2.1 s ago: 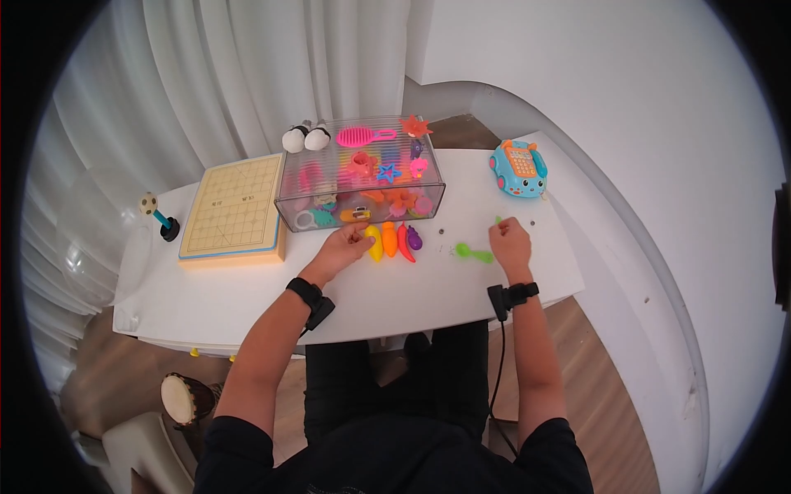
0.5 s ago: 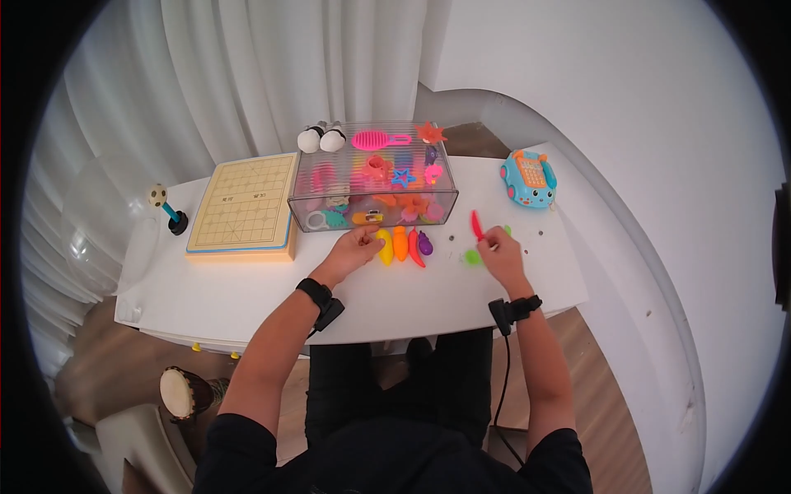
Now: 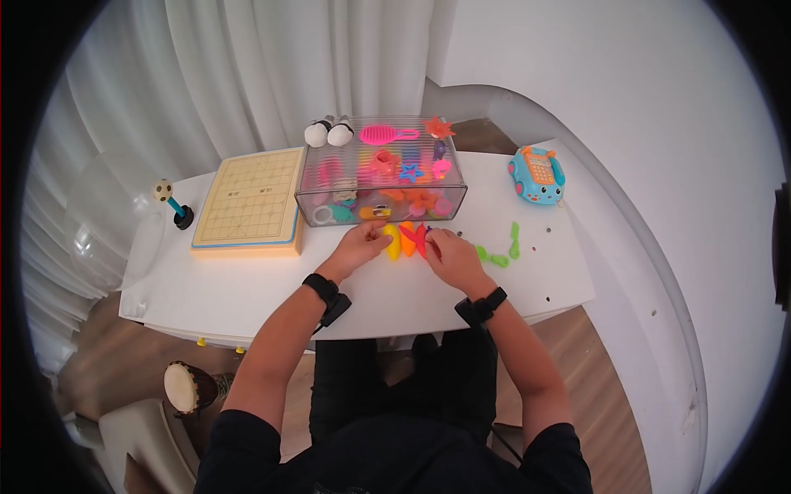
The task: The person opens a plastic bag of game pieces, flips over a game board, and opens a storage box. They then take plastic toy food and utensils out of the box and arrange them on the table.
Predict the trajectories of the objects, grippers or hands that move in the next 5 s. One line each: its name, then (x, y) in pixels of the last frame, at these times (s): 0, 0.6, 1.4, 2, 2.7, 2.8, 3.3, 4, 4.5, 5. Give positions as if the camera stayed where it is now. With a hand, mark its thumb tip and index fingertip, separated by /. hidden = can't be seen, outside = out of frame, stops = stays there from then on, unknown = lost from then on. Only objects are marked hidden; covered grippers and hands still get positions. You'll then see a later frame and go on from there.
red toy knife: (414, 240) (406, 241) (423, 235) (427, 237) (452, 231) (452, 231) (442, 233) (457, 236) (470, 234) (453, 242)
orange toy carrot: (408, 242) (408, 242) (409, 237) (419, 230) (432, 226) stops
left hand: (391, 239)/(385, 224) (397, 252)/(390, 223) (403, 250)/(392, 216) (407, 249)/(400, 225) (430, 252)/(427, 232) (430, 251)/(426, 233) (426, 255)/(424, 243) (443, 248)/(434, 236) (439, 247)/(432, 233) (391, 230)/(376, 233)
right hand: (430, 247)/(431, 240) (428, 248)/(424, 238) (436, 241)/(436, 235) (440, 243)/(439, 239) (460, 238)/(461, 237) (459, 238)/(460, 236) (445, 242)/(448, 239) (461, 242)/(465, 241) (469, 245)/(474, 245) (452, 249)/(458, 250)

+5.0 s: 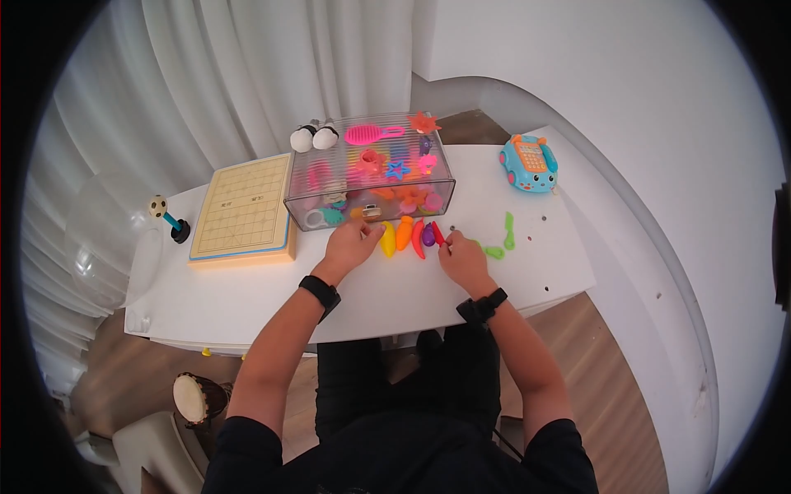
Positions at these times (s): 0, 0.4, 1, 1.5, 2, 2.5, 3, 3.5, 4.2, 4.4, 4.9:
red toy knife: (440, 238) (422, 233) (448, 229) (439, 238) stops
green toy knife: (509, 231) (509, 231) (509, 231) (509, 231) (509, 228) (508, 225) (393, 234) (396, 249) (410, 241) (407, 238) (405, 247)
orange toy carrot: (404, 233) (404, 233) (404, 233) (404, 233) (404, 233) (404, 233) (404, 233) (384, 233) (395, 235) stops
left hand: (382, 230)/(367, 233) (381, 231)/(365, 246) (379, 226)/(370, 245) (377, 229)/(370, 245) (378, 228)/(370, 246) (376, 227)/(373, 243) (374, 236)/(370, 245) (378, 243)/(370, 244) (375, 236)/(369, 237) (391, 244)/(379, 228) (396, 248)/(388, 223)
right hand: (444, 245)/(450, 245) (428, 243)/(434, 243) (454, 238)/(459, 236) (446, 247)/(453, 248) (506, 241)/(515, 238) (508, 236)/(517, 240) (406, 251)/(410, 244) (404, 266)/(410, 259) (414, 258)/(420, 251) (410, 255)/(417, 250) (408, 264)/(415, 257)

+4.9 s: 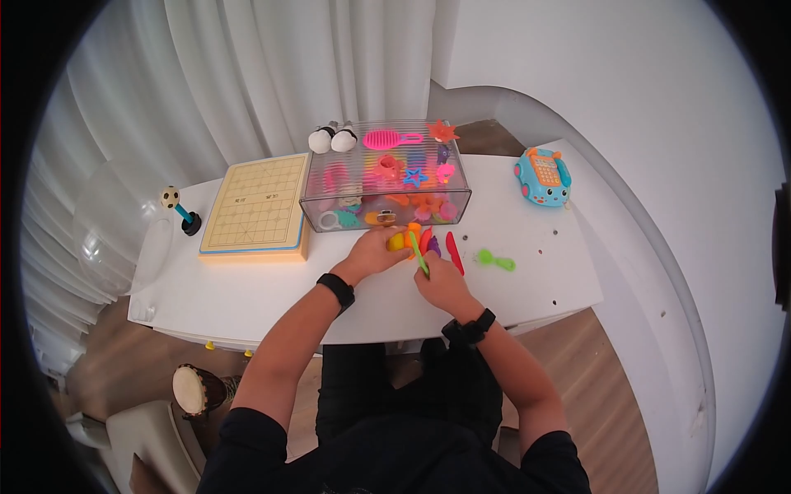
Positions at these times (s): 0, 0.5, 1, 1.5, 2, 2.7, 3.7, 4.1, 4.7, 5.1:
green toy knife: (419, 254) (425, 256) (434, 251) (432, 253) (433, 256) (451, 255) (448, 257) (465, 254) stops
left hand: (410, 254)/(402, 229) (410, 253)/(404, 230) (426, 258)/(421, 232) (424, 261)/(422, 237) (423, 261)/(421, 239) (439, 258)/(438, 239) (434, 255)/(431, 237) (435, 255)/(432, 237) (429, 254)/(427, 236) (417, 251)/(416, 235)
right hand: (421, 271)/(427, 264) (427, 274)/(434, 268) (432, 266)/(441, 263) (430, 268)/(438, 264) (432, 271)/(439, 266) (448, 271)/(455, 267) (445, 275)/(452, 270) (462, 268)/(470, 266) (463, 262)/(473, 263) (463, 256)/(473, 259)

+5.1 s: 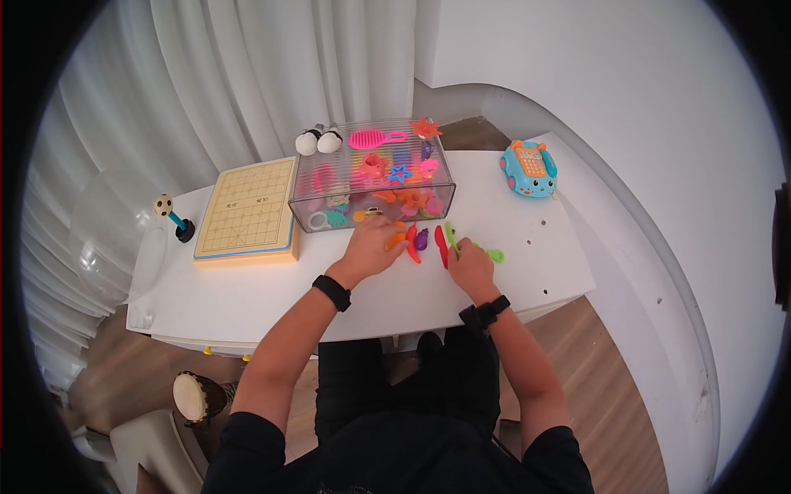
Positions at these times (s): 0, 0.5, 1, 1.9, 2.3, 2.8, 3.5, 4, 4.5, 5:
green toy spoon: (488, 253) (488, 253) (488, 253) (488, 253) (488, 253) (488, 253) (486, 252) (477, 217) (478, 204) (482, 204)
left hand: (404, 245)/(402, 230) (389, 239)/(384, 227) (377, 238)/(370, 226) (385, 244)/(364, 244) (382, 241)/(367, 245) (382, 243)/(366, 249) (378, 244)/(367, 249) (378, 246)/(368, 248) (375, 244)/(367, 246) (364, 233)/(362, 237)
right hand: (451, 250)/(461, 252) (449, 251)/(459, 245) (441, 252)/(452, 247) (417, 250)/(426, 233) (415, 252)/(421, 232) (419, 261)/(423, 229) (500, 260)/(502, 247) (477, 234)/(485, 236) (477, 219)/(483, 223) (480, 218)/(484, 225)

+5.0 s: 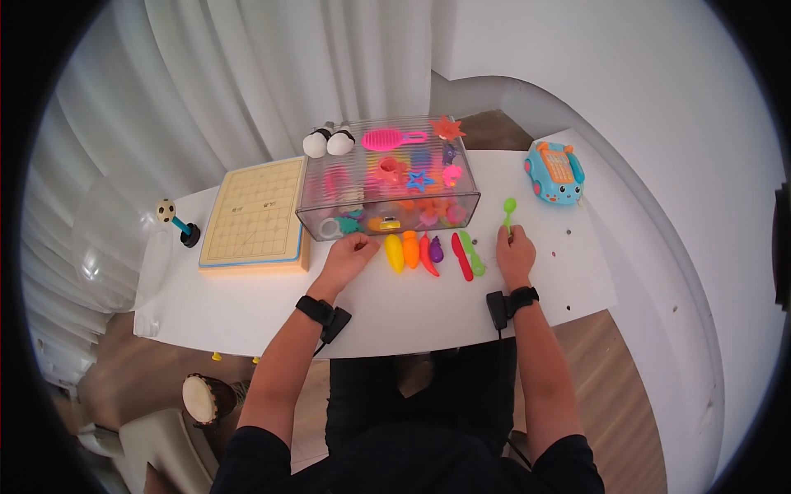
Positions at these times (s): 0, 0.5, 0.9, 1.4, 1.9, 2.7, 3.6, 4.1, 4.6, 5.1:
green toy spoon: (508, 215) (511, 215) (510, 215) (514, 209) (409, 250) (397, 258) (411, 241) (413, 254) (409, 255) (427, 255)
left hand: (378, 244)/(376, 248) (379, 233)/(384, 238) stops
right hand: (504, 228)/(508, 235) (506, 227)/(509, 236) (505, 228)/(509, 237) (512, 227)/(510, 228) (420, 266)/(431, 268) (399, 270)/(413, 273) (417, 257)/(430, 261) (417, 267)/(430, 268) (411, 268)/(422, 267) (429, 265)/(441, 266)

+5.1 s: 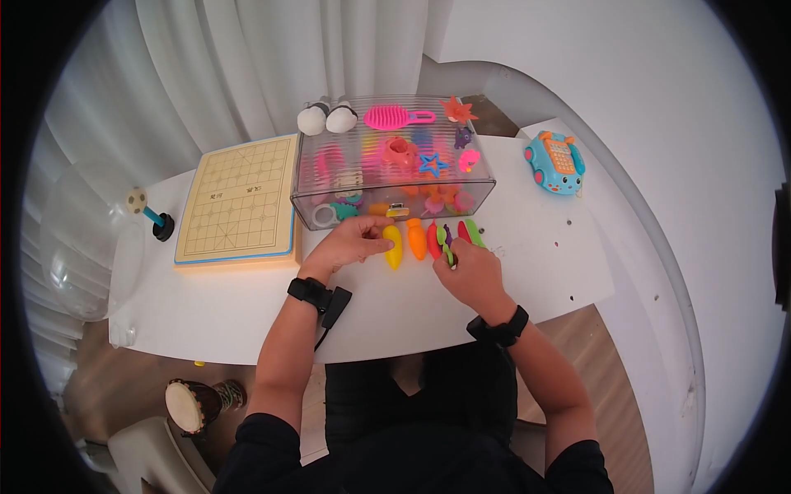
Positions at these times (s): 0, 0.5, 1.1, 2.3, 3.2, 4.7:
green toy spoon: (445, 247) (434, 251) (452, 230) (453, 243) (436, 264) (506, 214)
right hand: (444, 257)/(456, 258) (432, 262)/(443, 262) (449, 247)/(460, 247) (452, 255)/(465, 257) (441, 276)/(451, 275) (511, 226)/(513, 235)

